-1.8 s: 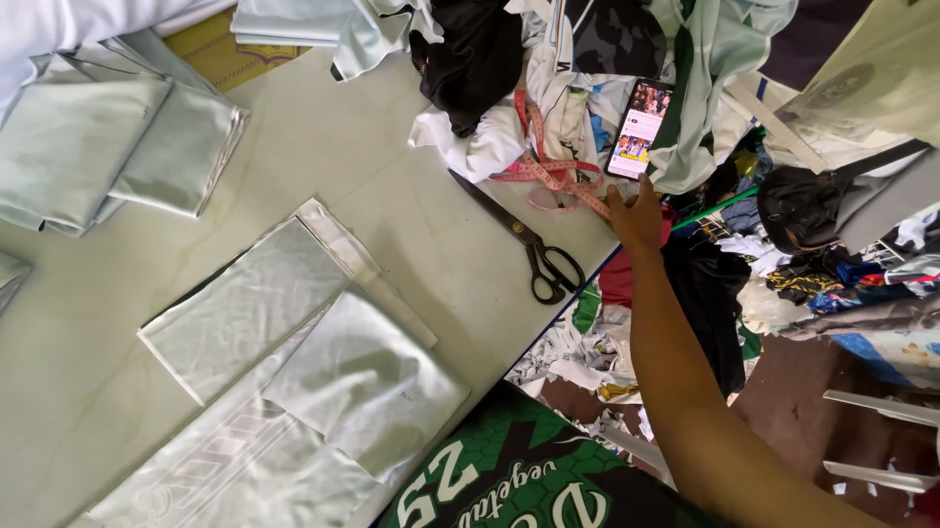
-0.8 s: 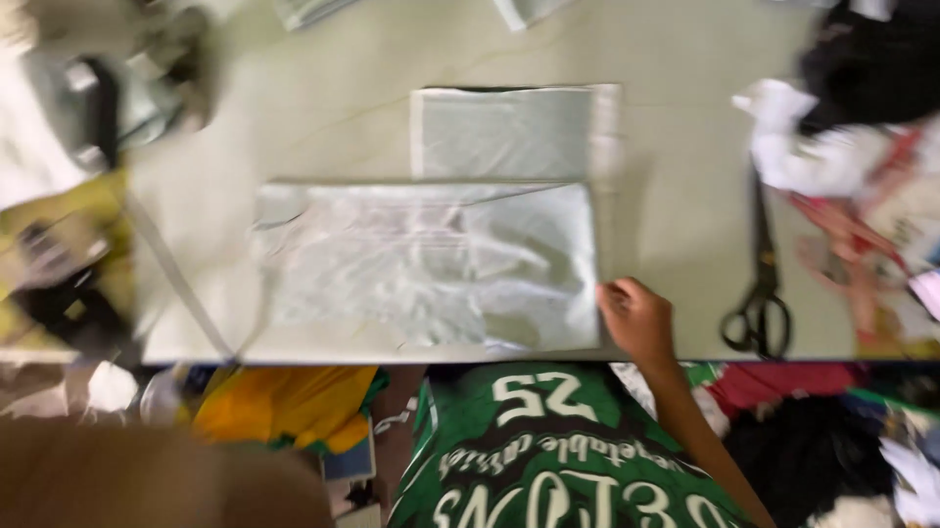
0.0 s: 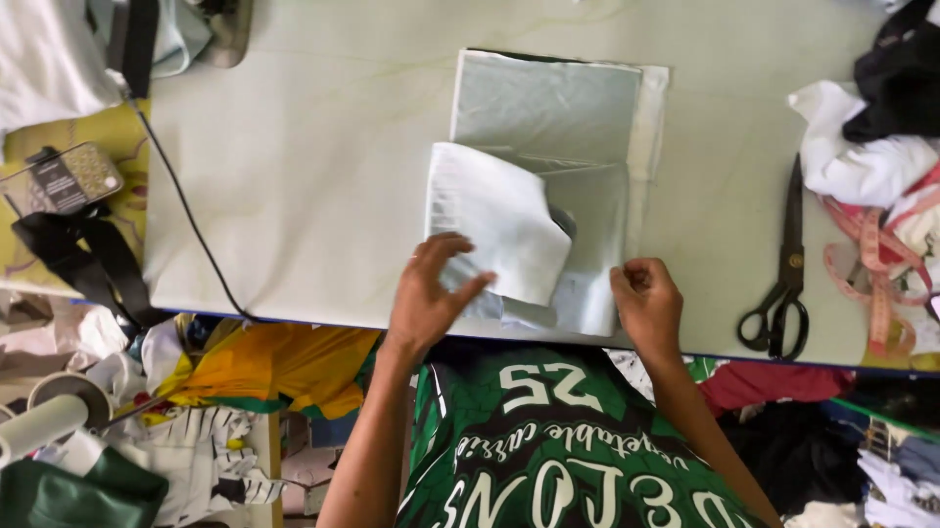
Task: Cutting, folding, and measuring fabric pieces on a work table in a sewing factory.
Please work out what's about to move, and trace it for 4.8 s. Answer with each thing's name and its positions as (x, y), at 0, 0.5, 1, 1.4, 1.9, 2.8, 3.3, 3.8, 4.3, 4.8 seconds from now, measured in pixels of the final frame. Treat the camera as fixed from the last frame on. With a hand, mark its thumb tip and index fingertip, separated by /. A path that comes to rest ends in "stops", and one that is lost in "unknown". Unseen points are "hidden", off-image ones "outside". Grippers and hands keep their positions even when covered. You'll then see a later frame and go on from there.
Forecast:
pale blue printed fabric piece: (521, 242) (487, 234) (547, 248) (690, 119) stops
pink measuring tape: (877, 249) (877, 249) (877, 249) (877, 249) (877, 249) (882, 228) (939, 234) outside (788, 280) (602, 258)
black pen: hidden hidden hidden hidden hidden outside (838, 230) (722, 256) (597, 283) (633, 261)
left hand: (487, 278)/(464, 250) (443, 265)/(437, 266) (528, 284)/(530, 272) (484, 236)/(478, 237) (472, 242)/(463, 237) (472, 240)/(465, 238) (469, 239)/(465, 236) (480, 236)/(475, 232) (574, 301)/(567, 264) (471, 239)/(473, 234)
right hand: (616, 273)/(627, 271) (552, 251)/(552, 236) (575, 231)/(581, 226) (807, 160)/(801, 175) (853, 291)/(881, 269) (915, 208)/(932, 211) unknown

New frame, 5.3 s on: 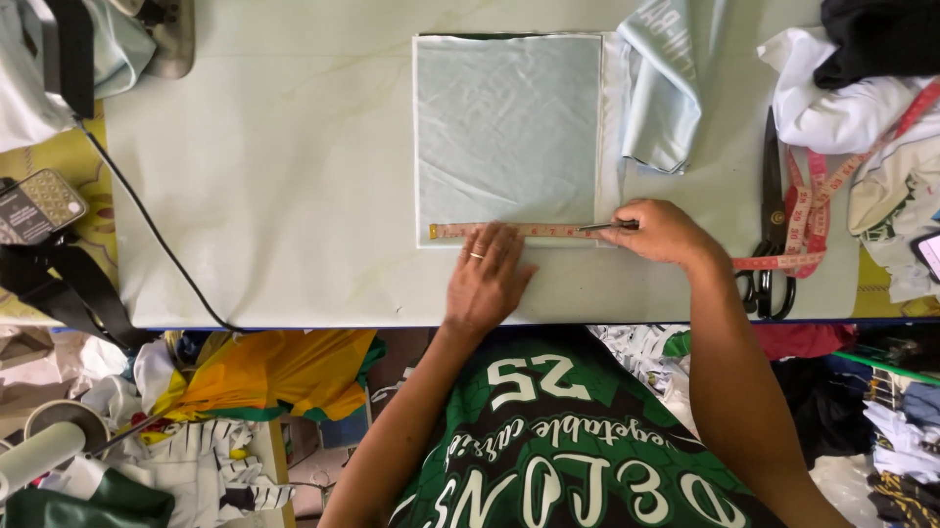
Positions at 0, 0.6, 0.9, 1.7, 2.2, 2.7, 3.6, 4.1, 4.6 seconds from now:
pink measuring tape: (566, 230) (563, 232) (563, 234) (571, 233) (580, 231) (639, 237) (658, 240) stops
black pen: (608, 226) (615, 222) (614, 223) (616, 224) (612, 221) (605, 266) (549, 280) (552, 282) (578, 265)
left hand: (532, 260)/(520, 233) (536, 269)/(523, 241) (537, 271)/(523, 241) (539, 270)/(526, 239) (540, 267)/(533, 237) (532, 246)/(534, 236) (535, 180)/(538, 166) (531, 179)/(533, 161) (523, 252)/(525, 253)
right hand: (604, 241)/(617, 239) (610, 238)/(628, 243) (607, 239)/(625, 243) (611, 238)/(629, 242) (612, 233)/(626, 236) (596, 271)/(594, 263) (544, 287)/(556, 246) (551, 287)/(562, 249) (587, 270)/(580, 252)

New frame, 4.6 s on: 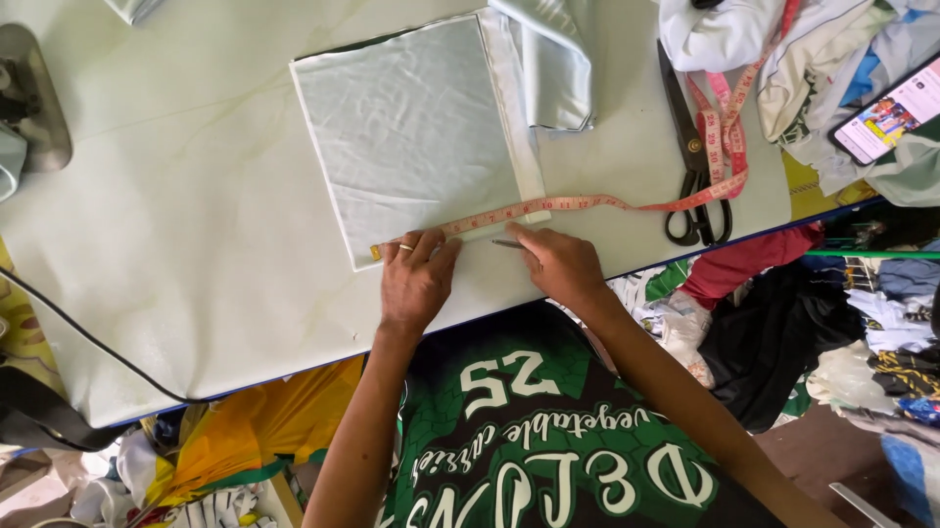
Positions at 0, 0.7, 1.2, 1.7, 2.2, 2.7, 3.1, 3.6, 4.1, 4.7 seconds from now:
black pen: (513, 245) (561, 236) (564, 227) (588, 268) (549, 260) stops
left hand: (453, 248)/(456, 248) (499, 253)/(488, 229) (497, 254)/(482, 221) (497, 252)/(488, 228) (496, 252)/(489, 231) (496, 252)/(485, 233) (495, 250)/(485, 232) (499, 252)/(486, 232) (499, 251)/(492, 231) (499, 250)/(495, 230)
right hand: (523, 247)/(511, 232) (555, 247)/(562, 227) (558, 237)/(558, 211) (549, 248)/(540, 235) (522, 249)/(520, 238) stops

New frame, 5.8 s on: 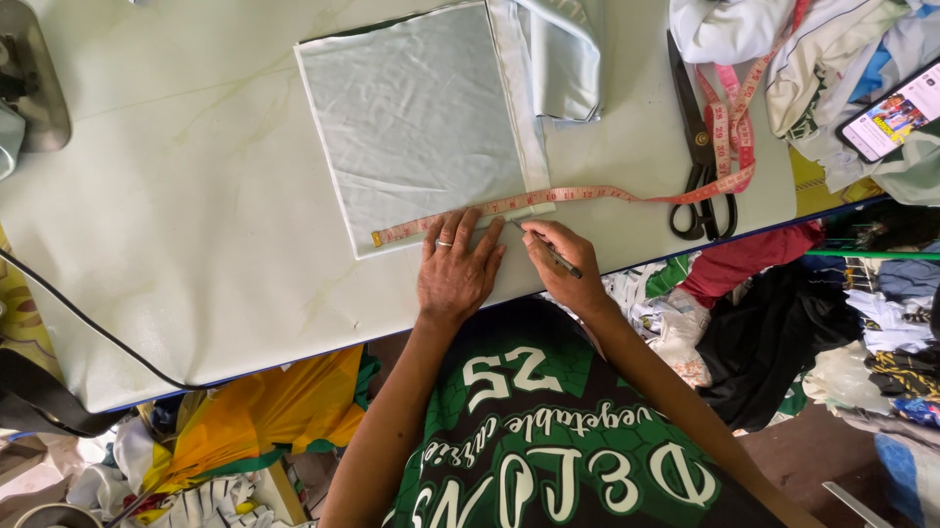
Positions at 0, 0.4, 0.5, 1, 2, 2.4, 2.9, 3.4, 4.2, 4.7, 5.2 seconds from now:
pink measuring tape: (577, 192) (577, 192) (577, 192) (577, 192) (577, 192) (577, 192) (577, 192) (559, 197) (542, 214) (508, 224) (509, 238)
black pen: (551, 251) (550, 251) (550, 251) (552, 251) (548, 250) (586, 229) (555, 250) (586, 223) (581, 213) (554, 226) (552, 246)
left hand: (505, 244)/(501, 219) (505, 244)/(500, 220) (506, 244)/(500, 219) (506, 245)/(500, 219) (508, 241)/(506, 217) (499, 239)/(502, 217) (497, 239)/(501, 220) (491, 232)/(497, 214) (485, 211)/(486, 209) (422, 127)/(416, 126) (455, 163)/(433, 132)
right hand: (528, 235)/(522, 226) (527, 234)/(522, 222) (527, 233)/(522, 222) (527, 234)/(522, 224) (531, 231)/(523, 225) (558, 211)/(549, 204) (525, 231)/(522, 225) (567, 200)/(562, 204) (581, 210)/(574, 203) (522, 244)/(525, 239) (533, 257)/(531, 254)

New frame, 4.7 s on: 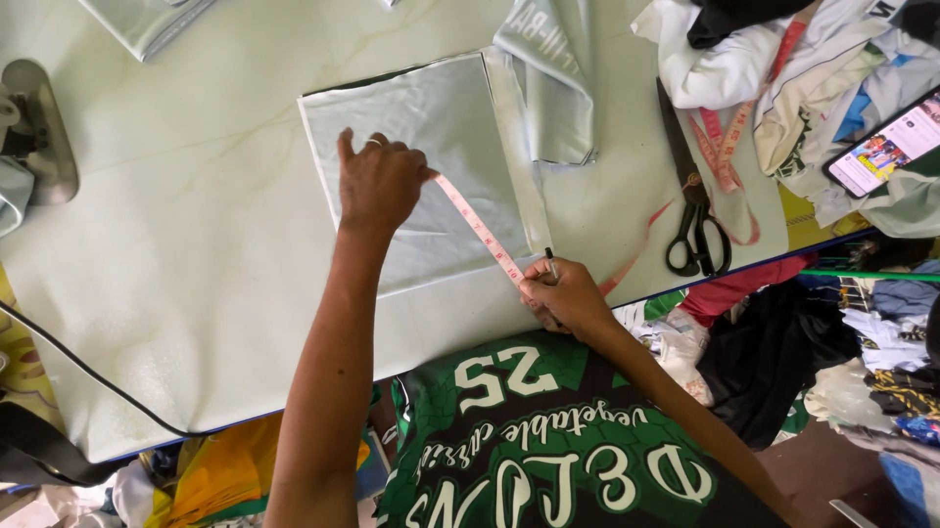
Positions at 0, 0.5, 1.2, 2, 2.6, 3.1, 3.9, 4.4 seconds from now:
black pen: (552, 270) (551, 288) (533, 275) (532, 274) (532, 274) (531, 274) (563, 251) (508, 205)
left hand: (422, 175)/(415, 173) (454, 210)/(432, 181) stops
right hand: (522, 287)/(524, 282) (533, 300)/(530, 296) (521, 279)/(524, 287) (517, 281)/(521, 287) (516, 281)/(522, 284) (514, 282)/(520, 286) (545, 238)/(537, 252) (473, 200)/(469, 192)

